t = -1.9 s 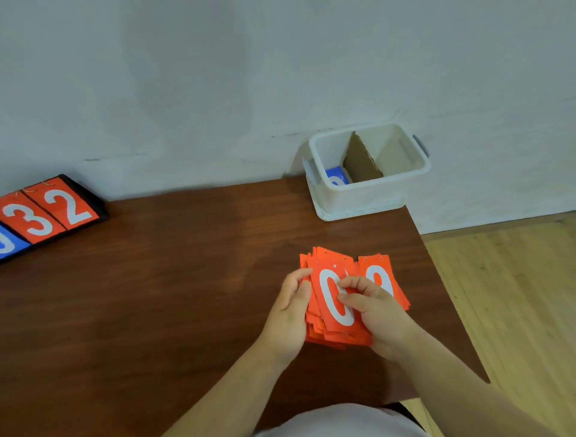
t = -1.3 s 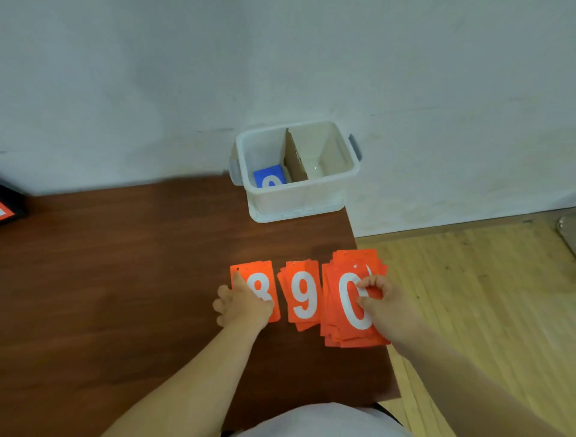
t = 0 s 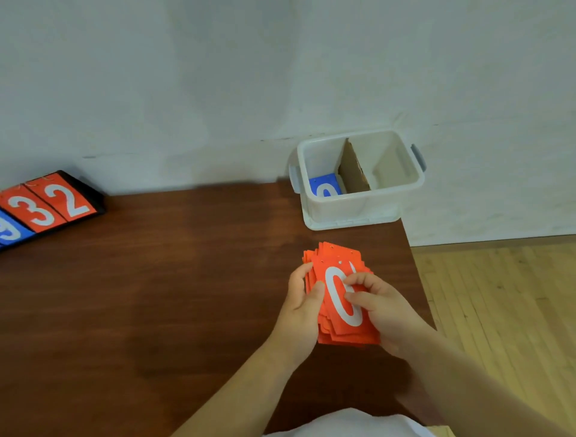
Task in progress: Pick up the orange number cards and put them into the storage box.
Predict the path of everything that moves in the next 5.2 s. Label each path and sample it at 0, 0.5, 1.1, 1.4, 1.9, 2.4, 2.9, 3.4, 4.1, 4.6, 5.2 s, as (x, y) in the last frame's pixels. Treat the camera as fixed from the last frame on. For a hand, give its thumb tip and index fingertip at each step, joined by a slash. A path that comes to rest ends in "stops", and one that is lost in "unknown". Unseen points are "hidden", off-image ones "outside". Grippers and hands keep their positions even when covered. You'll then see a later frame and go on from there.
stack of orange number cards with 0 on top: (342, 295) (435, 325) (474, 315) (475, 313) (443, 273) (337, 271) (235, 270) (269, 276) (270, 291) (221, 218) (232, 216)
orange number 9 cards: (361, 303) (362, 304) (375, 303) (375, 313) (381, 292) (306, 316) hidden hidden hidden hidden hidden
left hand: (319, 277)/(316, 262) (357, 312)/(319, 286) (389, 321)/(356, 277) (376, 320)/(359, 291) (377, 291)/(363, 265) (299, 255)/(283, 234) (228, 272)/(200, 237) (227, 249)/(202, 211) (250, 277)/(256, 254) (205, 211)/(207, 198) (214, 220)/(217, 209)
right hand: (346, 292)/(340, 283) (440, 325)/(437, 314) (475, 309)/(473, 301) (474, 307)/(474, 299) (449, 277)/(434, 263) (345, 269)/(340, 256) (252, 283)/(266, 236) (297, 281)/(293, 242) (286, 281)/(275, 262) (234, 211)/(233, 199) (245, 217)/(243, 209)

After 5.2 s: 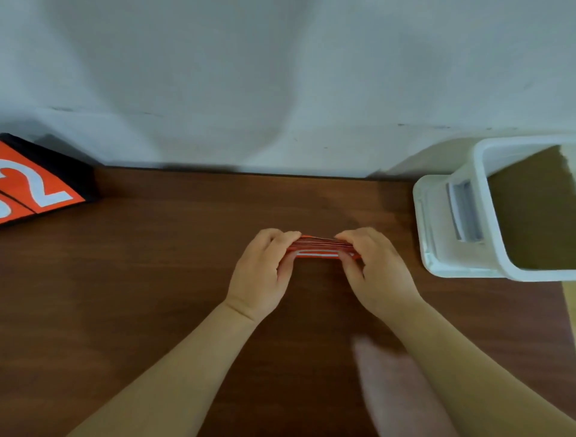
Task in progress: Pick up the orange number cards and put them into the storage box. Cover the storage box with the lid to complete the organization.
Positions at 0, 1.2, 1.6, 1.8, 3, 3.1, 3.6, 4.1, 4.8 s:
stack of orange number cards with 0 on top: (320, 248) (319, 250) (320, 249) (323, 254) outside outside outside (524, 260) (480, 261)
white plastic storage box: (522, 209) (522, 209) (522, 209) (522, 209) (508, 211) (499, 208) (469, 220) (445, 249) (441, 248)
left hand: (293, 252)/(296, 232) (307, 257)/(309, 237) (308, 250)/(310, 235) (309, 248)/(314, 236) (547, 264)/(508, 223) (519, 251)/(495, 216) (473, 271)/(474, 225) (433, 324)/(438, 276) (434, 318)/(433, 271)
right hand: (343, 253)/(338, 237) (339, 259)/(339, 240) (337, 249)/(338, 240) (341, 253)/(341, 245) outside outside outside outside (564, 297)/(561, 284)

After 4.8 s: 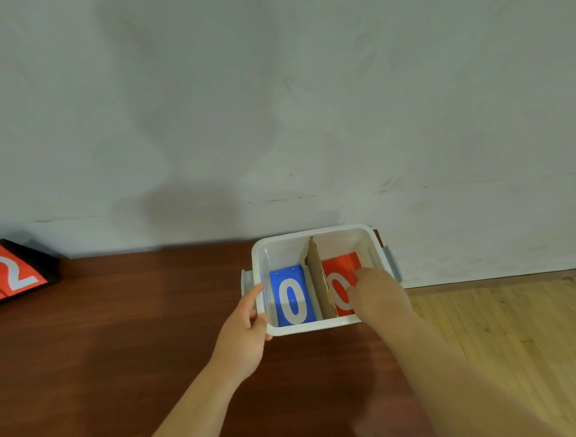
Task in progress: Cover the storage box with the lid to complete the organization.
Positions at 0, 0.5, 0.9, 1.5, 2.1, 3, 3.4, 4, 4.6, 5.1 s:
stack of orange number cards with 0 on top: (342, 284) (359, 404) (359, 404) (359, 404) (359, 404) (359, 404) (359, 404) hidden hidden hidden
white plastic storage box: (319, 280) (320, 278) (334, 338) (334, 396) (328, 425) stops
white box lid with gray handle: (328, 285) (328, 285) (328, 285) (328, 285) (318, 292) (317, 313) (322, 359) (322, 383) (320, 381) (314, 382)
left hand: (263, 310)/(261, 280) (265, 278)/(258, 248) (262, 345)/(256, 302) (268, 344)/(258, 312) (290, 276)/(269, 261) (254, 333)/(261, 306) (286, 426)/(280, 365) (303, 428)/(267, 375) (307, 432)/(270, 375) outside/(405, 365)
right hand: (351, 286)/(356, 280) (370, 265)/(384, 243) (391, 313)/(407, 282) (382, 334)/(376, 318) (350, 276)/(366, 264) (423, 318)/(396, 287) (401, 424)/(393, 363) (394, 421)/(408, 363) (386, 424)/(404, 370) (415, 422)/(421, 380)

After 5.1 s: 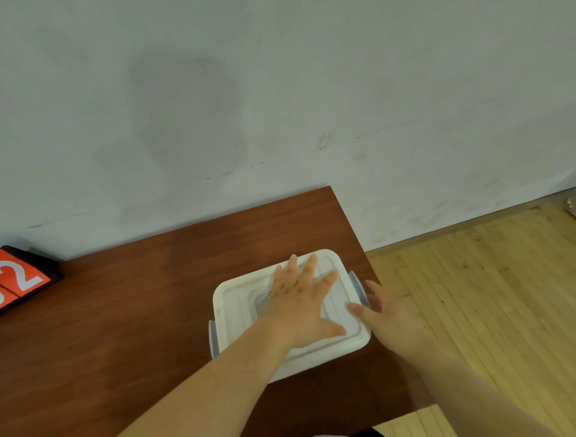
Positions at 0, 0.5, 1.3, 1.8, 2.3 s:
white box lid with gray handle: (289, 315) (292, 313) (287, 316) (272, 301) (271, 300)
left hand: (344, 325)/(336, 267) (347, 326)/(335, 267) (255, 318)/(222, 285) (218, 308)/(199, 291) (214, 311)/(201, 286)
right hand: (346, 305)/(357, 281) (355, 301)/(355, 276) (286, 312)/(284, 270) (245, 311)/(245, 270) (242, 312)/(243, 270)

